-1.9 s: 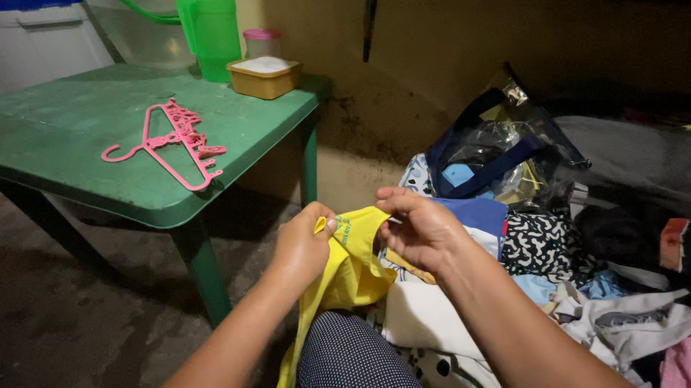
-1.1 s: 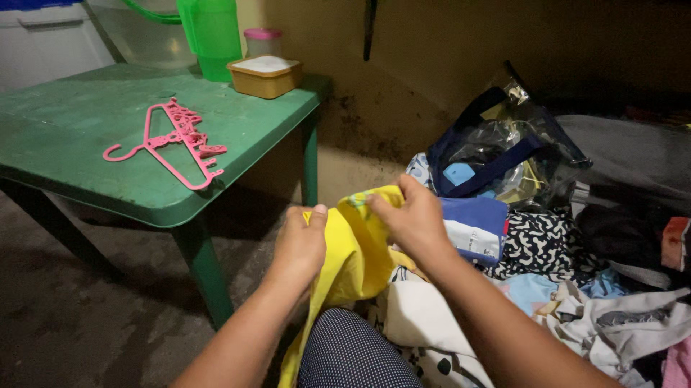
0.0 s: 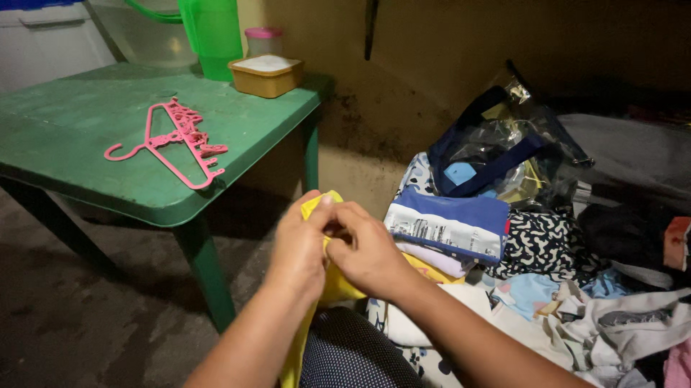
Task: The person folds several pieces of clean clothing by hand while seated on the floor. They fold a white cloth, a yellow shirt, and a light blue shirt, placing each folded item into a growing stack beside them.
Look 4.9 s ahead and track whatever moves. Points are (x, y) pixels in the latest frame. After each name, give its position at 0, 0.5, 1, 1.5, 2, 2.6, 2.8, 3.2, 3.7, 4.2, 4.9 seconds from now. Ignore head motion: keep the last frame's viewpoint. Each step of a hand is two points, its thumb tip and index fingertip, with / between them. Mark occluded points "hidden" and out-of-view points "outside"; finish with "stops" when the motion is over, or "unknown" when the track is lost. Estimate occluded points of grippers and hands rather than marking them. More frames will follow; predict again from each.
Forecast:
yellow shirt: (333, 275) (327, 259) (279, 238) (263, 242) (273, 225) (292, 236) (296, 241) (293, 239) (275, 216) (280, 225) (272, 208)
left hand: (321, 199)/(326, 192) (310, 197)/(323, 189) (261, 164)/(279, 161) (228, 144)/(246, 141) (208, 164)/(223, 158) (237, 177)/(250, 180) (278, 161)/(275, 182) (301, 172)/(303, 168) (248, 135)/(259, 133) (229, 144)/(238, 143) (222, 135)/(229, 129)
right hand: (333, 238)/(323, 220) (352, 222)/(343, 201) (324, 216)/(317, 189) (325, 276)/(312, 252) (366, 190)/(376, 186) (358, 181)/(359, 174) (337, 183)/(339, 176) (345, 211)/(327, 192) (342, 242)/(316, 225) (348, 219)/(335, 210) (374, 230)/(385, 224)

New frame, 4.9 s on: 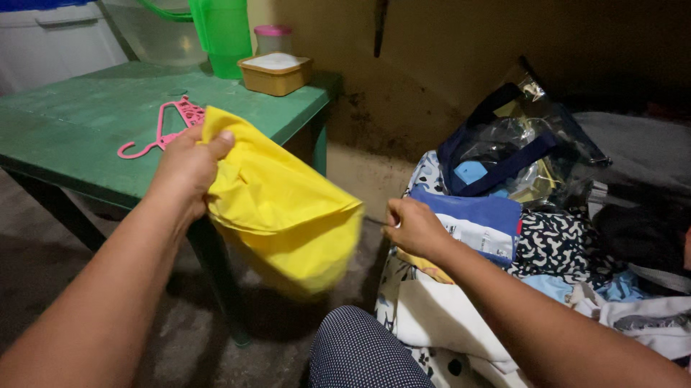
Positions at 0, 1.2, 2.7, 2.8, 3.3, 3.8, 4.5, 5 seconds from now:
yellow shirt: (283, 205) (336, 215) (289, 185) (284, 185) (316, 219) (338, 185) (379, 253) (396, 337)
left hand: (235, 133)/(242, 127) (290, 164)/(296, 179) (257, 140)/(292, 142) (244, 133)/(282, 135) (255, 136)/(291, 127) (270, 118)/(295, 128) (329, 237)/(355, 247) (346, 327)/(372, 343)
right hand: (385, 228)/(396, 222) (387, 146)/(382, 150) (334, 185)/(337, 164) (362, 167)/(373, 158) (377, 161)/(351, 166) (394, 125)/(385, 133) (447, 219)/(435, 222) (473, 296)/(467, 299)

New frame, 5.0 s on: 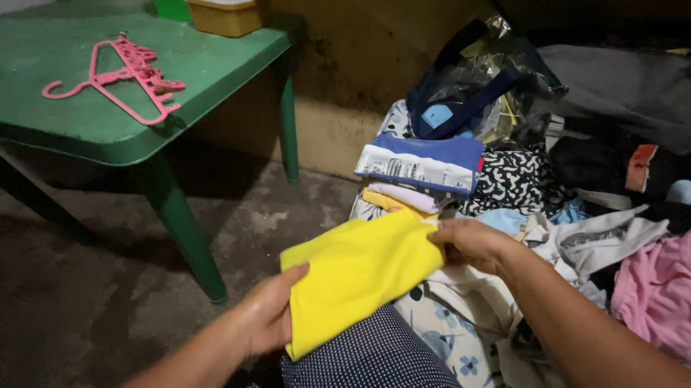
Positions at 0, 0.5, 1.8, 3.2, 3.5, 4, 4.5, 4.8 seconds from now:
yellow shirt: (356, 275) (351, 277) (350, 272) (353, 265) (390, 231) (389, 237) (368, 183) (361, 245)
left hand: (305, 266)/(332, 281) (306, 282)/(328, 291) (284, 256)/(294, 254) (334, 268)/(321, 252) (324, 225)/(331, 240) (256, 178)/(345, 195) (321, 210)/(329, 203) (312, 234)/(325, 235)
right hand: (430, 233)/(426, 237) (415, 231)/(409, 239) (404, 219)/(409, 215) (392, 250)/(383, 256) (424, 171)/(390, 174) (448, 149)/(407, 158) (428, 201)/(415, 186) (424, 222)/(411, 225)

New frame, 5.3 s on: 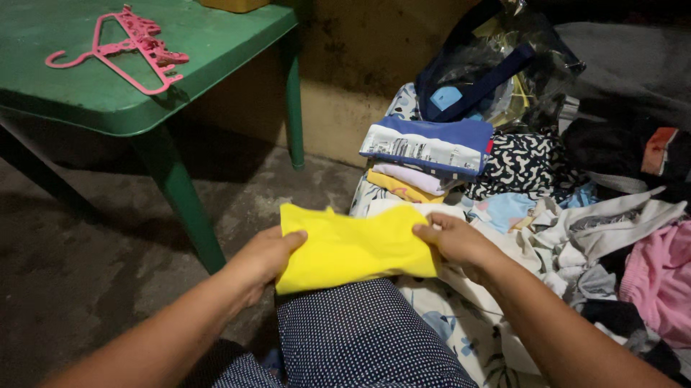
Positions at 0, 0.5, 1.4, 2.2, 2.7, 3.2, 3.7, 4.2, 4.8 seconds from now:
yellow shirt: (356, 248) (356, 253) (363, 249) (347, 213) (391, 184) (417, 221) (415, 217) (419, 211) (469, 202)
pale blue printed garment: (507, 210) (507, 210) (507, 210) (507, 210) (507, 210) (507, 210) (517, 207) (554, 239) hidden
left hand: (303, 232)/(314, 236) (303, 237)/(276, 214) (369, 266)/(359, 243) (334, 198)/(340, 175) (382, 193)/(372, 161) (411, 228)/(405, 226) (397, 226)/(391, 225) (398, 224)/(395, 218) (428, 232)/(416, 220)
right hand: (417, 228)/(413, 233) (412, 226)/(424, 211) (403, 272)/(397, 238) (342, 235)/(346, 189) (407, 192)/(389, 194) (429, 229)/(421, 229) (470, 248)/(470, 217) (517, 277)/(525, 267) (485, 214)/(478, 206)

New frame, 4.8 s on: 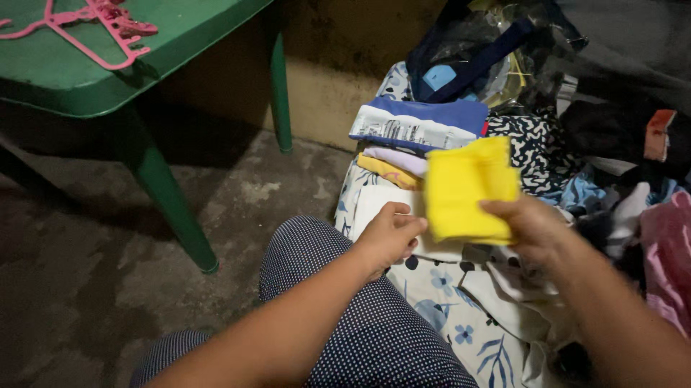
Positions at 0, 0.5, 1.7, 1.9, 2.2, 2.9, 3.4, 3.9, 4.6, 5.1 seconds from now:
yellow shirt: (470, 192) (497, 201) (528, 201) stops
light blue shirt: (583, 194) (583, 194) (583, 194) (583, 194) (583, 194) (583, 194) (583, 194) (583, 194) (583, 194) outside
pink garment: (667, 253) (667, 253) outside (685, 275) (685, 275) (579, 320) (610, 371) stops
white sock with navy toe: hidden hidden hidden (558, 229) (513, 227) (483, 274) stops
white sock with black patches: hidden hidden (639, 203) (664, 229) (664, 229) (605, 230) (560, 265) (572, 275) (619, 294) (619, 294)
pale blue printed garment: hidden hidden (555, 218) hidden hidden hidden hidden hidden (575, 221) (612, 238)
left hand: (425, 223)/(412, 211) (384, 219)/(374, 205) (390, 229)/(383, 214) (390, 229)/(385, 218) (395, 230)/(391, 218) (407, 241)/(401, 228) (402, 238)/(399, 228) (400, 239)/(399, 234) (402, 235)/(399, 235) (408, 230)/(404, 230)
right hand: (483, 203)/(475, 195) (509, 211)/(517, 214) (538, 256)/(553, 248) (531, 236)/(535, 231) (501, 207)/(504, 198) (497, 279)/(504, 260) (553, 226)/(566, 210) (536, 258)/(540, 259) (583, 192)/(578, 198) (598, 166)/(590, 183)

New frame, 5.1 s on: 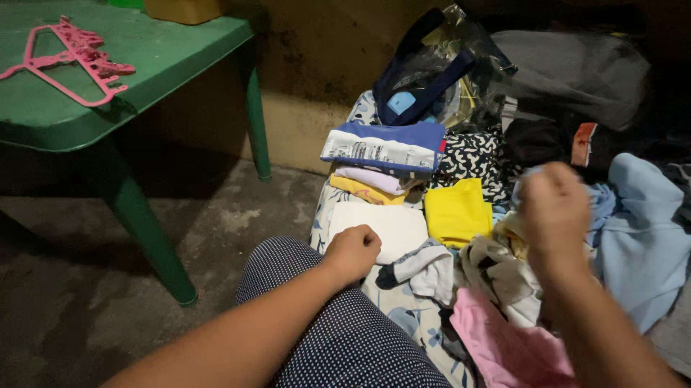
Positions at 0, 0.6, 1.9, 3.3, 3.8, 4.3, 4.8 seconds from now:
light blue shirt: (594, 207) (513, 217) (331, 175) (342, 250) (346, 265) (338, 243) (354, 235)
left hand: (378, 244)/(375, 243) (429, 239)/(432, 248) (339, 174)/(361, 179) (337, 194)/(334, 202) (364, 229)/(344, 220) (298, 183)/(307, 187) (361, 234)/(330, 208)
right hand: (533, 178)/(528, 193) (388, 240)/(395, 248) (385, 192)/(397, 152) (368, 197)/(356, 201) (367, 192)/(353, 195) (391, 154)/(373, 167) (403, 153)/(389, 141)

